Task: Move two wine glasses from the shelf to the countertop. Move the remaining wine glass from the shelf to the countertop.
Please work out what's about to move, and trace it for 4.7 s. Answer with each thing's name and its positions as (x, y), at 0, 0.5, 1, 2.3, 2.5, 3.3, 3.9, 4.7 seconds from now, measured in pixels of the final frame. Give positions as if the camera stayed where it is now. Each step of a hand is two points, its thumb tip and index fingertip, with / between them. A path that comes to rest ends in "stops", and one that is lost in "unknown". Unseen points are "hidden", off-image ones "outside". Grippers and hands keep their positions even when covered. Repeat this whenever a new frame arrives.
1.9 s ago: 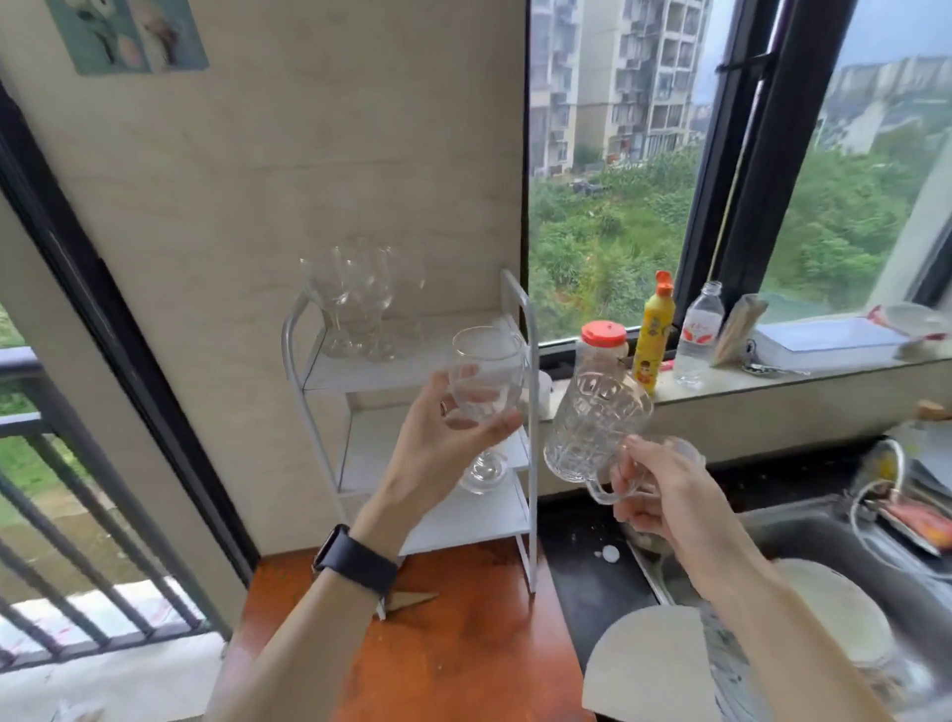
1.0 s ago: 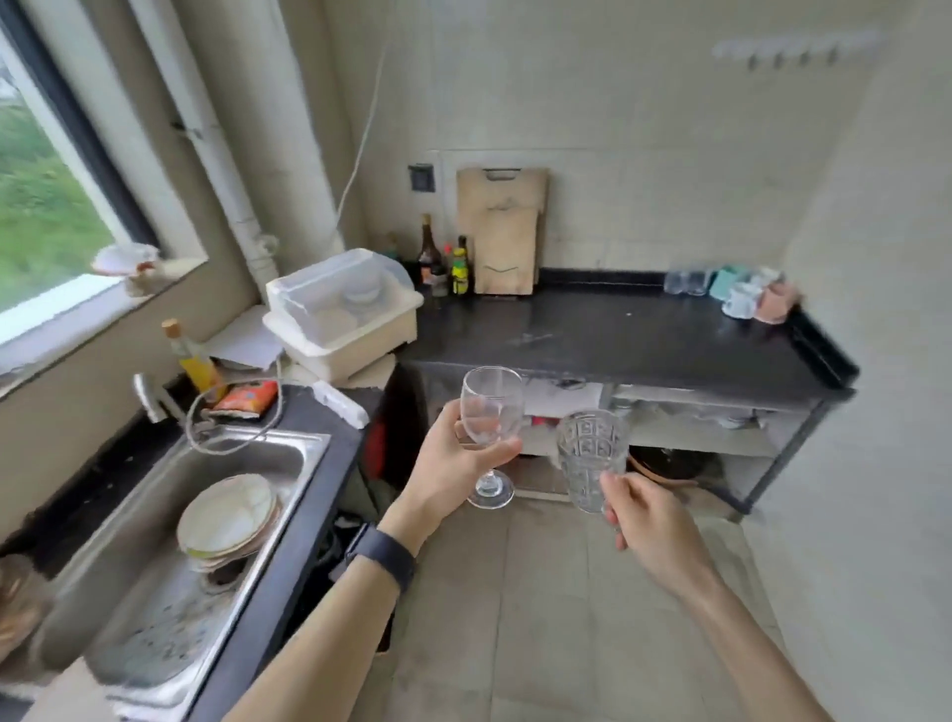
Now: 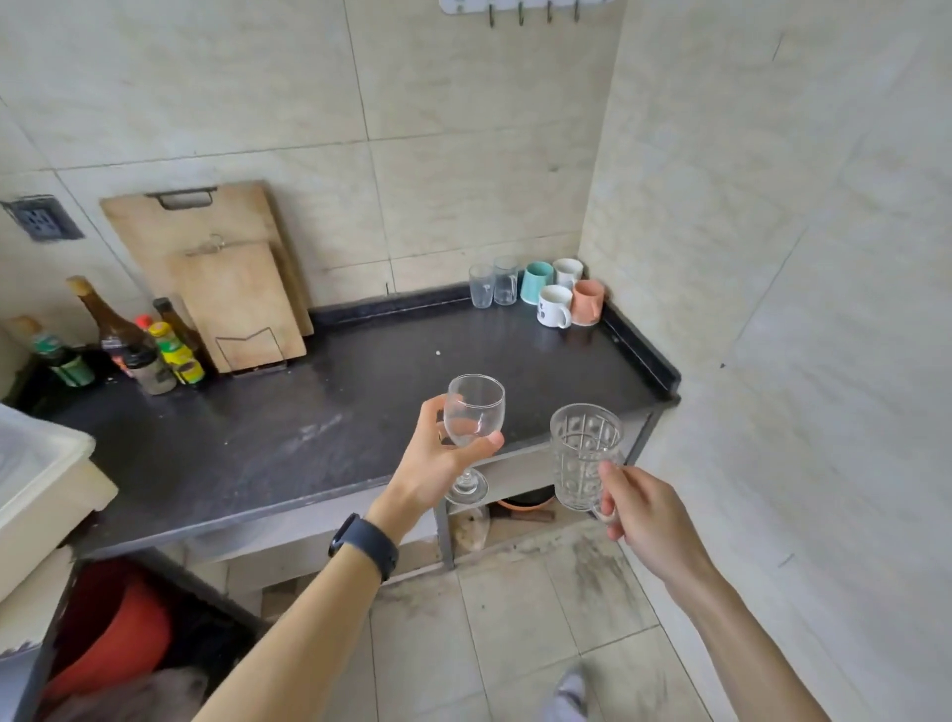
clear stemmed wine glass: (473, 429) (490, 410) (492, 366) (494, 299) stops
patterned glass mug: (585, 456) (563, 392) (544, 362) (520, 302) stops
left hand: (499, 436)/(468, 401) (515, 397)/(485, 383) (507, 350)/(485, 346) (506, 295)/(487, 278) (507, 305)/(482, 277) (459, 278)/(444, 264) (214, 424)/(142, 405) unknown
right hand: (603, 464)/(610, 511) (577, 384)/(586, 412) (552, 356)/(551, 367) (524, 305)/(517, 312) (524, 300)/(525, 310) (512, 245)/(501, 240) (309, 296)/(258, 282) unknown

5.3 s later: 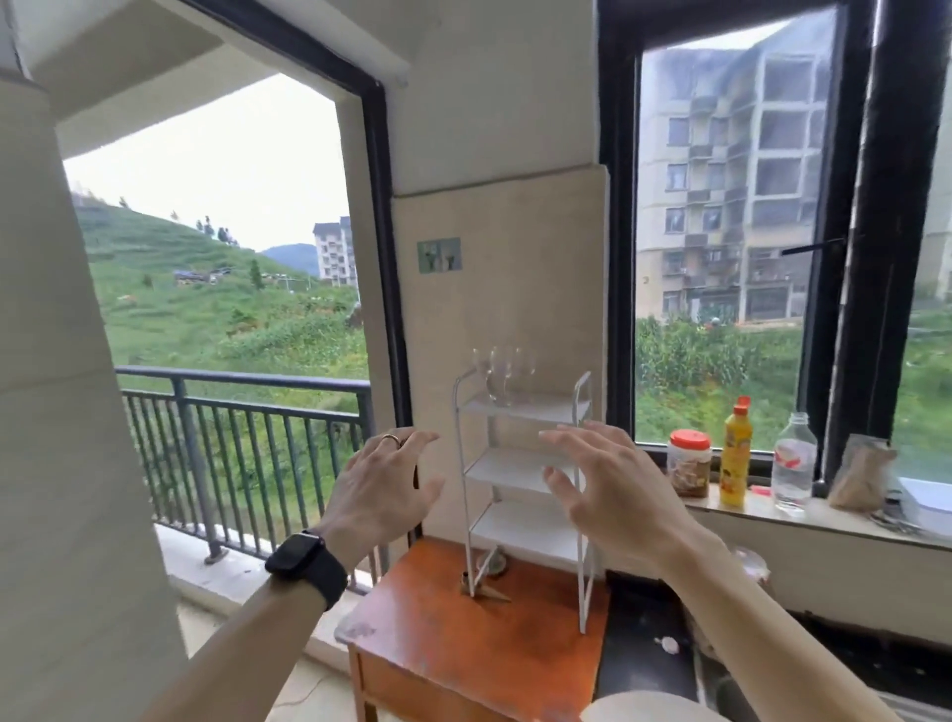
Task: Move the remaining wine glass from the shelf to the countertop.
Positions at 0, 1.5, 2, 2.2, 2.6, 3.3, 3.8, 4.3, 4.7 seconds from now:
small clear wine glass: hidden (496, 377) (496, 389) (525, 427) (698, 560) hidden hidden hidden hidden
small clear wine glass: hidden (529, 372) (535, 398) (558, 434) (766, 631) hidden hidden hidden hidden
left hand: (444, 472)/(438, 425) (507, 380)/(502, 375) (502, 396)/(503, 388) (529, 432)/(532, 422) (700, 585)/(710, 563) unknown
right hand: (546, 465)/(541, 424) (508, 374)/(521, 371) (513, 395)/(529, 391) (534, 431)/(549, 424) (721, 617)/(763, 618) unknown

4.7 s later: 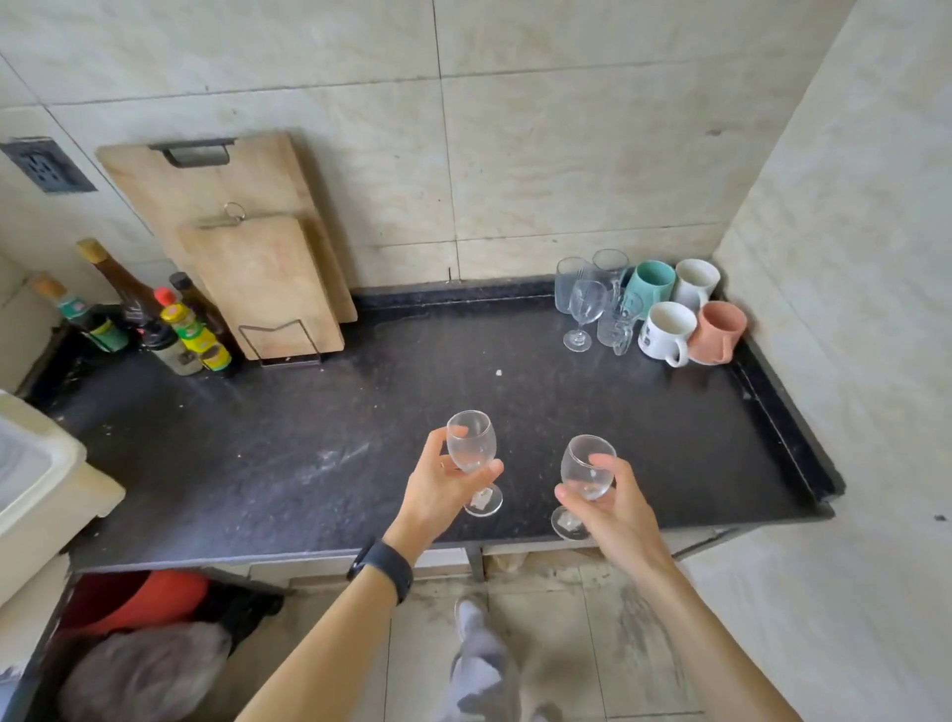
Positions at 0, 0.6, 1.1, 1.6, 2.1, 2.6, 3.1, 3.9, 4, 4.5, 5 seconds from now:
small clear wine glass: (473, 456) (486, 354) (498, 285) (499, 274) (502, 274) (502, 282) (502, 282) hidden hidden hidden hidden
small clear wine glass: (585, 478) (545, 359) (538, 285) (529, 276) (528, 272) (528, 278) (528, 278) hidden hidden hidden hidden
left hand: (500, 468)/(470, 436) (502, 361)/(485, 343) (510, 289)/(490, 276) (509, 279)/(491, 266) (511, 286)/(494, 267) (485, 277)/(476, 264) (424, 313)/(410, 288) unknown
right hand: (558, 489)/(585, 460) (526, 369)/(549, 352) (526, 291)/(549, 277) (520, 284)/(540, 272) (524, 286)/(546, 252) (552, 266)/(553, 257) (552, 283)/(541, 274) unknown

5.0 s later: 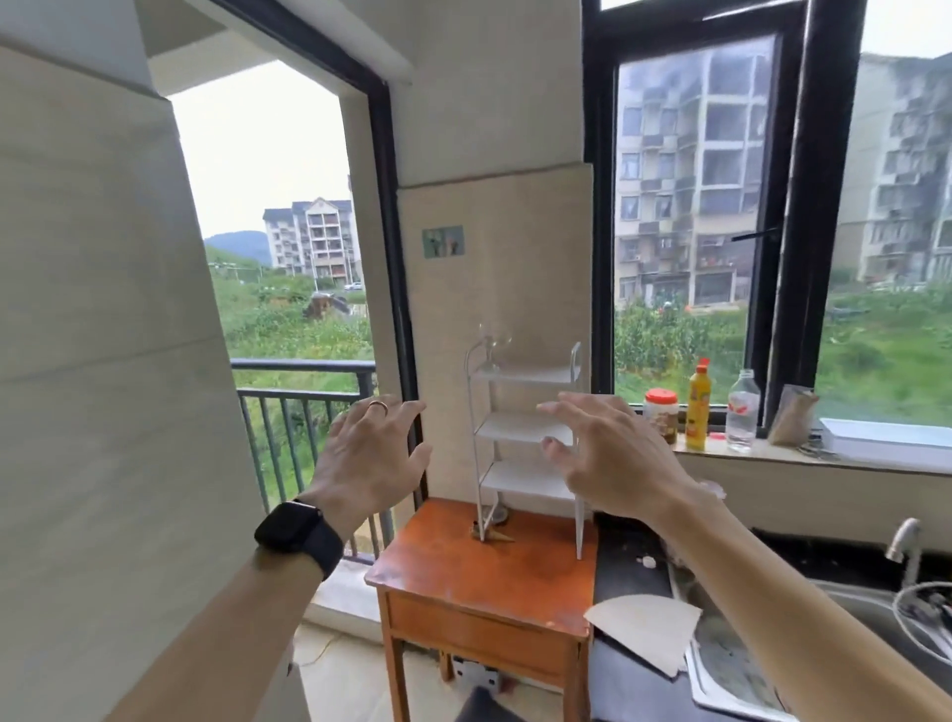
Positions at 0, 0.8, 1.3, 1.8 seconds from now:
left hand: (431, 437)/(422, 392) (452, 342)/(447, 325) (484, 336)/(474, 320) (491, 340)/(486, 331)
right hand: (545, 437)/(538, 399) (503, 345)/(508, 328) (504, 343)/(515, 326) (491, 343)/(511, 330)

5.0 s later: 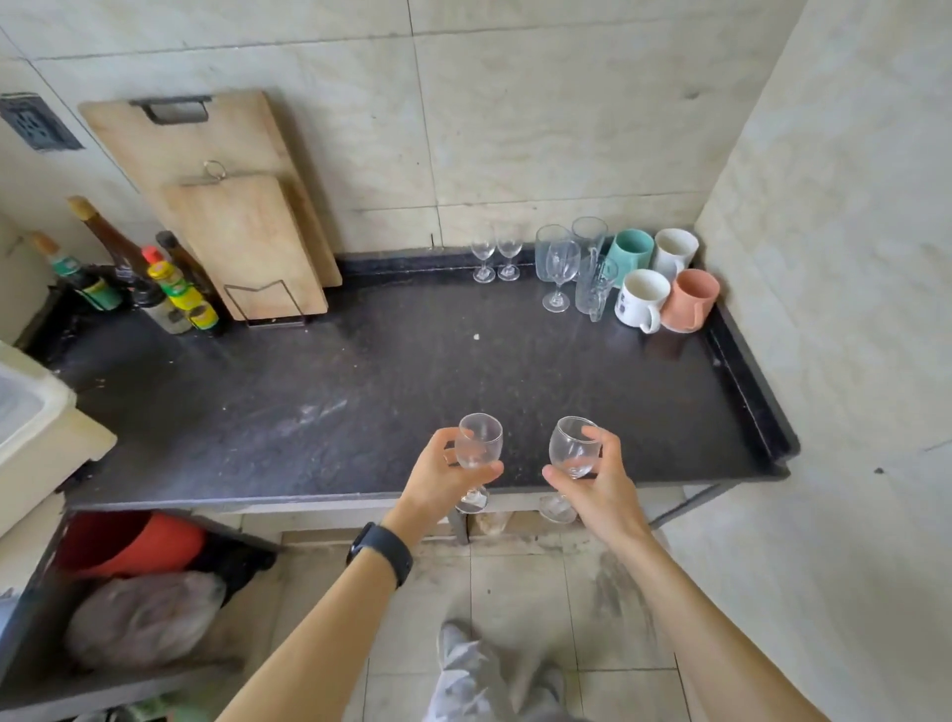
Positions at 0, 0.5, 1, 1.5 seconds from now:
small clear wine glass: (478, 454) (478, 353) (484, 281) (484, 262)
small clear wine glass: (571, 460) (542, 356) (519, 279) (514, 263)
left hand: (500, 468)/(476, 440) (495, 355)/(472, 342) (494, 291)/(479, 273) (494, 271)/(478, 254)
right hand: (546, 467)/(580, 431) (525, 359)/(547, 341) (501, 290)/(518, 267) (500, 272)/(516, 253)

